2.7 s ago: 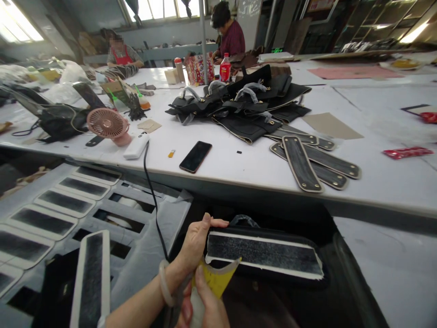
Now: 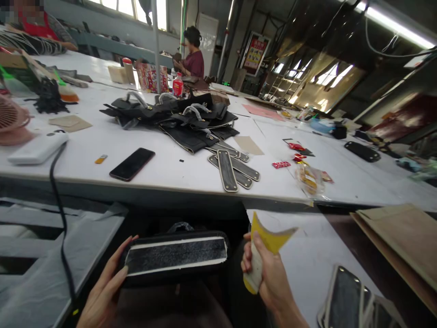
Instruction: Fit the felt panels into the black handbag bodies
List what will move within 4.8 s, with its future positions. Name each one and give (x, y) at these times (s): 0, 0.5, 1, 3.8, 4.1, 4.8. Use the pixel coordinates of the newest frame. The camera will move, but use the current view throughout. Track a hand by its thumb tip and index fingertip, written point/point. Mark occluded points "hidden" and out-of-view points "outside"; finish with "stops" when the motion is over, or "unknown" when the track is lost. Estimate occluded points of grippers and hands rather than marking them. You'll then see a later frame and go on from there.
yellow scraper with wrapped handle: (262, 250) (187, 172) (190, 175) stops
black handbag body: (178, 254) (185, 255) (188, 254) hidden (181, 246) (181, 246)
black felt panel with metal studs: (345, 299) hidden hidden (359, 301) (306, 222) (175, 283)
left hand: (125, 259)/(130, 239) (115, 269)/(124, 245) (118, 278)/(124, 247) unknown
right hand: (252, 234)/(248, 239) (185, 175)/(189, 166) (201, 192)/(204, 184) (383, 288)/(367, 280) (361, 242)/(345, 237) (226, 257)/(224, 269)

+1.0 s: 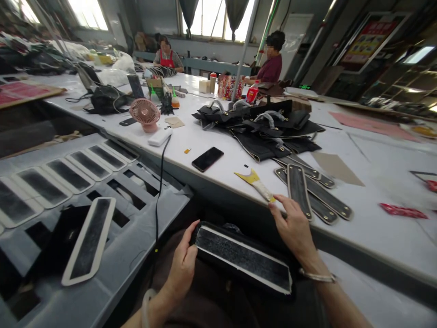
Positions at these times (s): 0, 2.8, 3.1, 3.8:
black handbag body: (242, 259) hidden (236, 246) (236, 246)
black felt panel with metal studs: hidden outside outside (243, 279)
right hand: (269, 204)/(270, 197) outside outside (296, 288)/(286, 300)

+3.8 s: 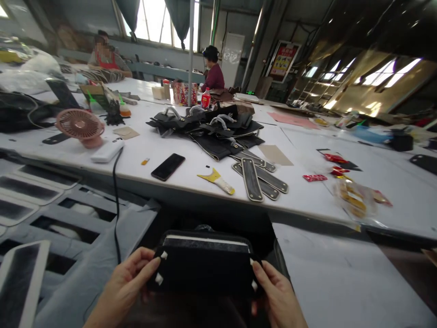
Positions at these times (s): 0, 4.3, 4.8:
black felt panel with metal studs: (206, 272) (203, 252) (202, 250)
right hand: (252, 261)/(249, 275) (249, 238)/(254, 259) (248, 238)/(254, 258)

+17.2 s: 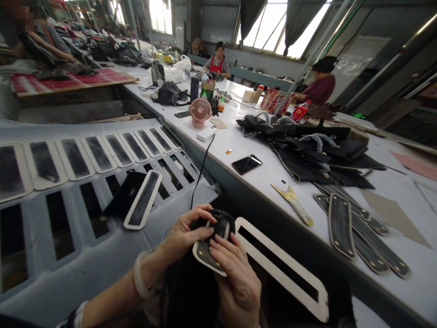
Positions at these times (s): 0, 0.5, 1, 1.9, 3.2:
black handbag body: (203, 264) (200, 260) (200, 250) (194, 237) (190, 249)
black felt panel with metal studs: (208, 262) (209, 274) (209, 289) (194, 248) (174, 317)
left hand: (211, 231)/(213, 224) (207, 223)/(210, 217) (204, 216)/(205, 199) (191, 206)/(199, 200) (204, 230)/(198, 199)

